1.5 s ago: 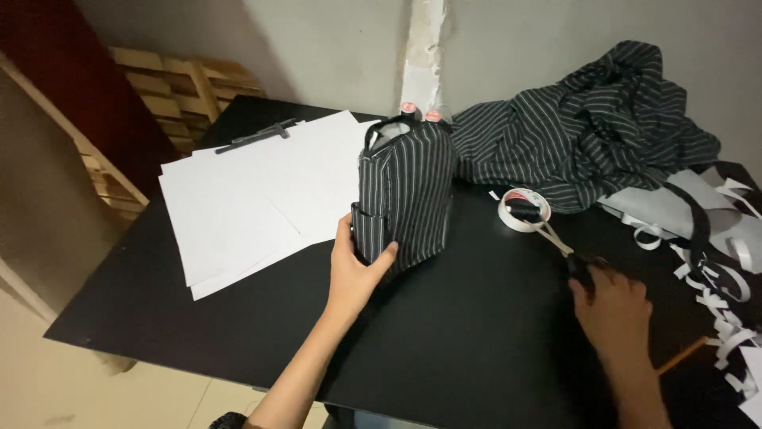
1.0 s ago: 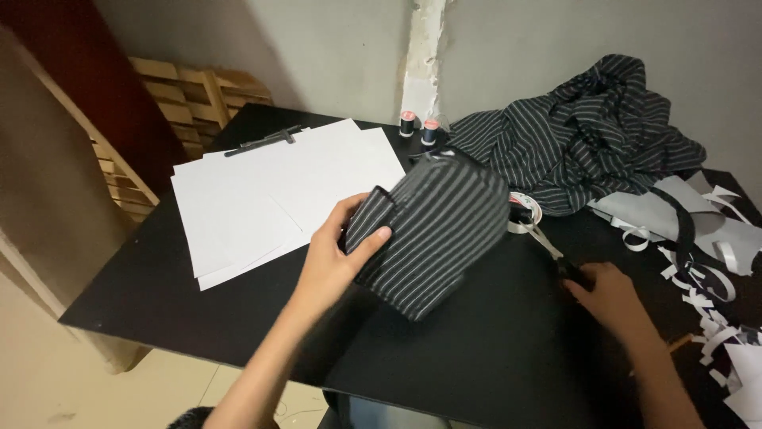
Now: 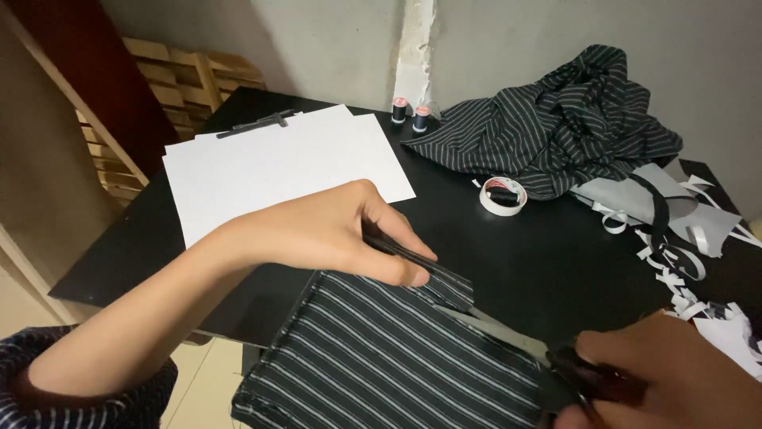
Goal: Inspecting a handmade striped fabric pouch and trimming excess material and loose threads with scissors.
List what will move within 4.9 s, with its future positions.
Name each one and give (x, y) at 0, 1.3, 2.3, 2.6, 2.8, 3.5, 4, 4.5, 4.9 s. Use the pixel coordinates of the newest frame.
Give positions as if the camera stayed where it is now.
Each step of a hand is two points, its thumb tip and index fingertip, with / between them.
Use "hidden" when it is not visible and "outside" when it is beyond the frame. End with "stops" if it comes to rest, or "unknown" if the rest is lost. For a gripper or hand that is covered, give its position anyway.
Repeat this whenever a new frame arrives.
black striped fabric pouch: (387, 355) (416, 349) (430, 338) (435, 340) (442, 334) (450, 331) (453, 344) (432, 328) (429, 217)
scissors with black and orange handles: (545, 354) (558, 382) (607, 358) (623, 351) (676, 292) (512, 242) (538, 234) (637, 275) (530, 305)
left hand: (421, 278)/(438, 266) (431, 301)/(468, 270) (401, 311)/(446, 256) (413, 296)/(445, 253) (426, 283)/(450, 258) (446, 261)/(459, 261) (450, 276)/(456, 281) (411, 261)/(415, 276) (416, 257)/(398, 180)
right hand: (573, 398)/(599, 396) (600, 407)/(575, 377) unknown

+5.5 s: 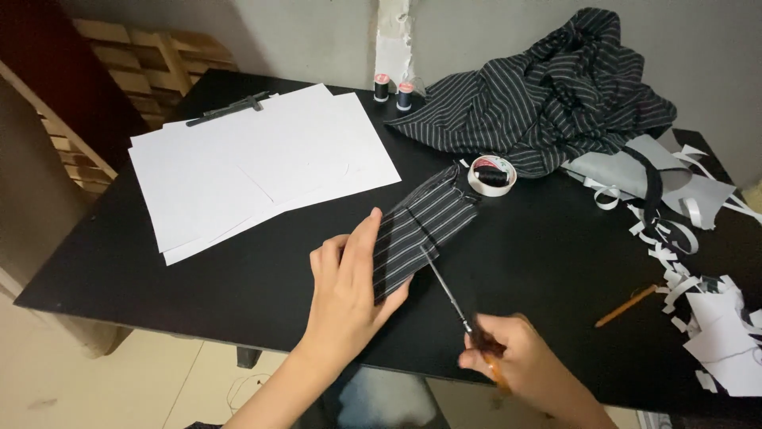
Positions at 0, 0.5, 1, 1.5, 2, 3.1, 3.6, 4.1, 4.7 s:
black striped fabric pouch: (414, 229) (412, 230) (414, 233) (415, 236) (416, 238) (414, 238) (412, 237) (421, 246) (409, 236)
left hand: (410, 272)/(375, 218) (398, 276)/(375, 222) (401, 283)/(383, 230) (402, 287)/(384, 232) (408, 290)/(391, 235) (408, 290)/(384, 238) (406, 286)/(374, 235) (422, 296)/(391, 246) (411, 287)/(393, 251)
right hand: (455, 356)/(483, 361) (452, 355)/(490, 363) (461, 361)/(475, 369) (451, 352)/(475, 363) (451, 353)/(469, 362) (456, 353)/(469, 369) (453, 363)/(482, 361) (458, 352)/(468, 372) (463, 358)/(465, 374)

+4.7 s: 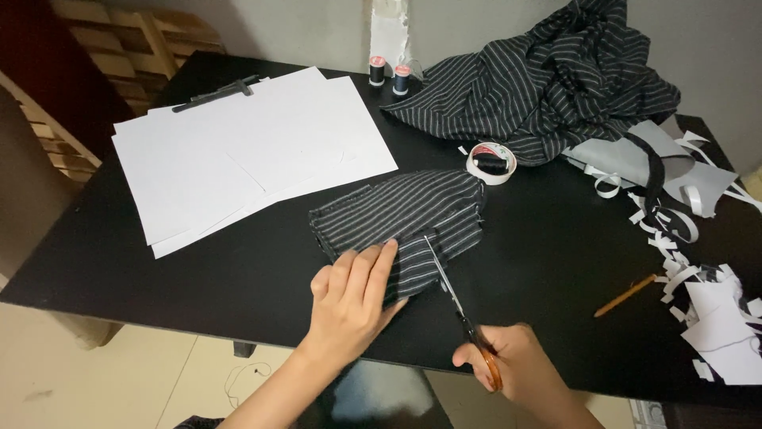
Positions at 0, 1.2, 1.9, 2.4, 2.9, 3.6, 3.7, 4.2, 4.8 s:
black striped fabric pouch: (405, 229) (385, 205) (412, 264) (406, 262) (408, 270) (418, 279) stops
scissors with black and orange handles: (461, 312) (463, 346) (426, 337) (408, 340) (413, 349) stops
small striped fabric offcut: hidden hidden (339, 308) (337, 294) (343, 302) (353, 310) (352, 310) (357, 313) (360, 313)
left hand: (407, 281)/(388, 245) (356, 265)/(383, 258) (280, 253)/(345, 232) (353, 282)/(350, 302) (363, 289)/(352, 311) (372, 296)/(360, 319) (372, 297)/(359, 320) (376, 303)/(363, 327) (379, 303)/(366, 327)
right hand: (460, 352)/(462, 368) (488, 386)/(500, 410) (449, 364)/(467, 397) (410, 368)/(424, 393) (413, 380)/(431, 403) (420, 382)/(435, 406) (425, 387)/(438, 405) (421, 381)/(441, 409) (418, 381)/(440, 406)

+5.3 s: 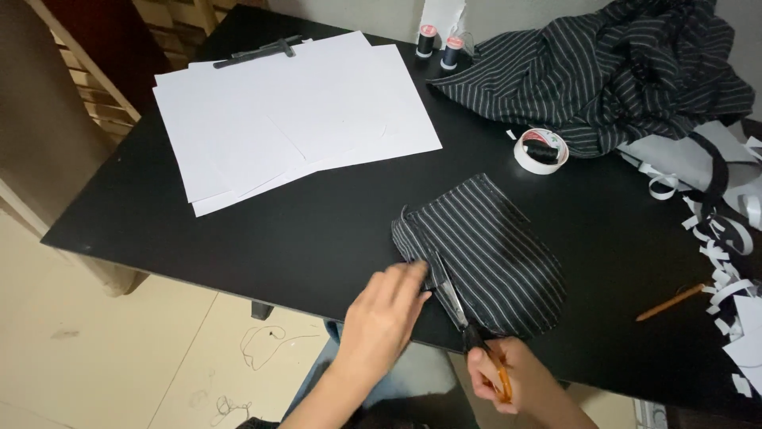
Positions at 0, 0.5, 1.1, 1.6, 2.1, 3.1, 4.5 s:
black striped fabric pouch: (482, 256) (498, 239) (500, 240) (497, 234) (463, 230) (468, 220) (473, 228)
scissors with black and orange handles: (464, 324) (541, 328) (566, 292) (550, 301) (493, 318) (490, 315) (629, 304)
small striped fabric offcut: hidden hidden hidden hidden (483, 292) (479, 278) (405, 174)
left hand: (422, 292)/(415, 269) (467, 272)/(449, 276) (547, 221)/(532, 243) (581, 286)/(541, 288) (533, 329)/(510, 318) (520, 308)/(507, 312) (500, 274)/(491, 278)
right hand: (442, 339)/(446, 355) (533, 363)/(584, 362) (522, 330)/(587, 345) (513, 334)/(569, 340) (501, 356)/(518, 357) (492, 347)/(513, 354) (597, 318)/(618, 336)

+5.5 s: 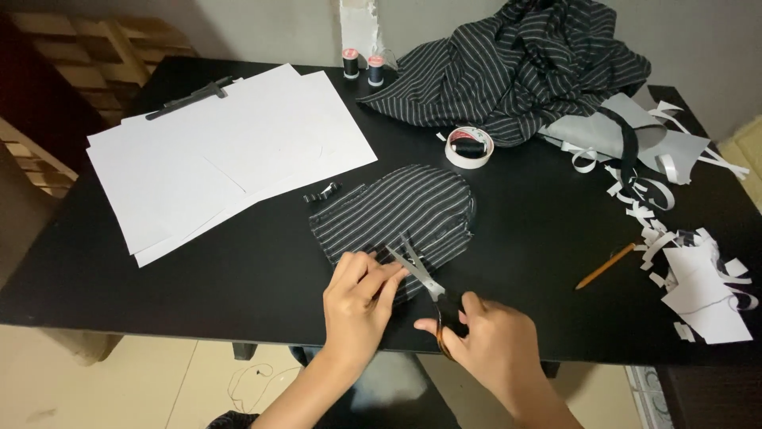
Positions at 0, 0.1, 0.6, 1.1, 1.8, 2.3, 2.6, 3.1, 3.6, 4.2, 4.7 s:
black striped fabric pouch: (395, 223) (392, 223) (393, 222) (391, 217) (374, 231) (369, 236) (359, 215) (364, 194) (357, 190) (377, 199) (373, 206)
scissors with black and orange handles: (439, 298) (439, 297) (448, 291) (443, 292) (548, 254) stops
left hand: (402, 270)/(402, 266) (403, 270)/(403, 265) (406, 267)/(403, 263) (402, 265)/(402, 268) (303, 197)/(292, 188) (307, 223)/(308, 233) (316, 237)/(301, 210) (337, 227)/(323, 211) (333, 225)/(315, 208) (356, 262)/(364, 266) (371, 278)/(360, 283)
right hand: (421, 326)/(469, 327) (422, 327)/(467, 325) (433, 335)/(470, 333) (437, 331)/(481, 321) (549, 284)/(573, 275) (417, 260)/(403, 266) (433, 227)/(426, 240) (417, 219)/(425, 188) (407, 245)/(418, 207) (407, 274)/(400, 255) (390, 273)/(399, 275)

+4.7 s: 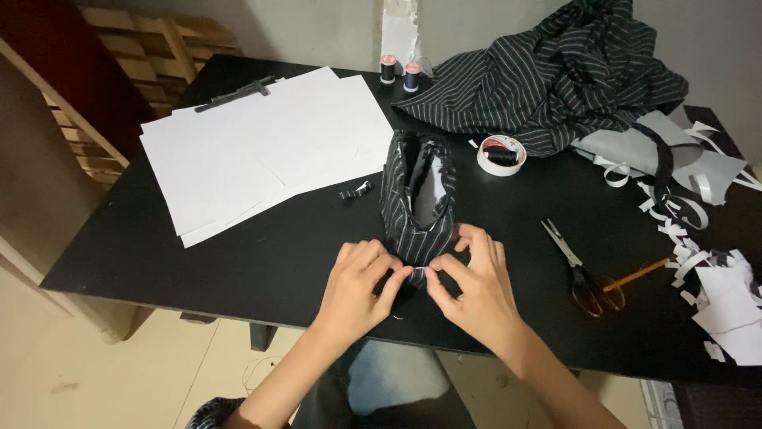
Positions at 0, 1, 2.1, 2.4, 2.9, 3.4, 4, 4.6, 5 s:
black striped fabric pouch: (418, 203) (402, 203) (403, 196) (403, 194) (407, 191) (415, 187) (403, 182) stops
left hand: (411, 271)/(399, 275) (403, 274)/(400, 274) (398, 269)/(394, 259) (394, 256)/(391, 260) (385, 246)/(378, 238) (403, 250)/(387, 243) (398, 252)/(401, 251) (398, 239)/(387, 241) (349, 204)/(355, 210)
right hand: (428, 268)/(436, 271) (422, 273)/(425, 272) (425, 265)/(426, 263) (433, 256)/(428, 252) (443, 242)/(439, 245) (428, 247)/(432, 248) (417, 253)/(422, 254) (426, 237)/(430, 238) (458, 179)/(458, 157)

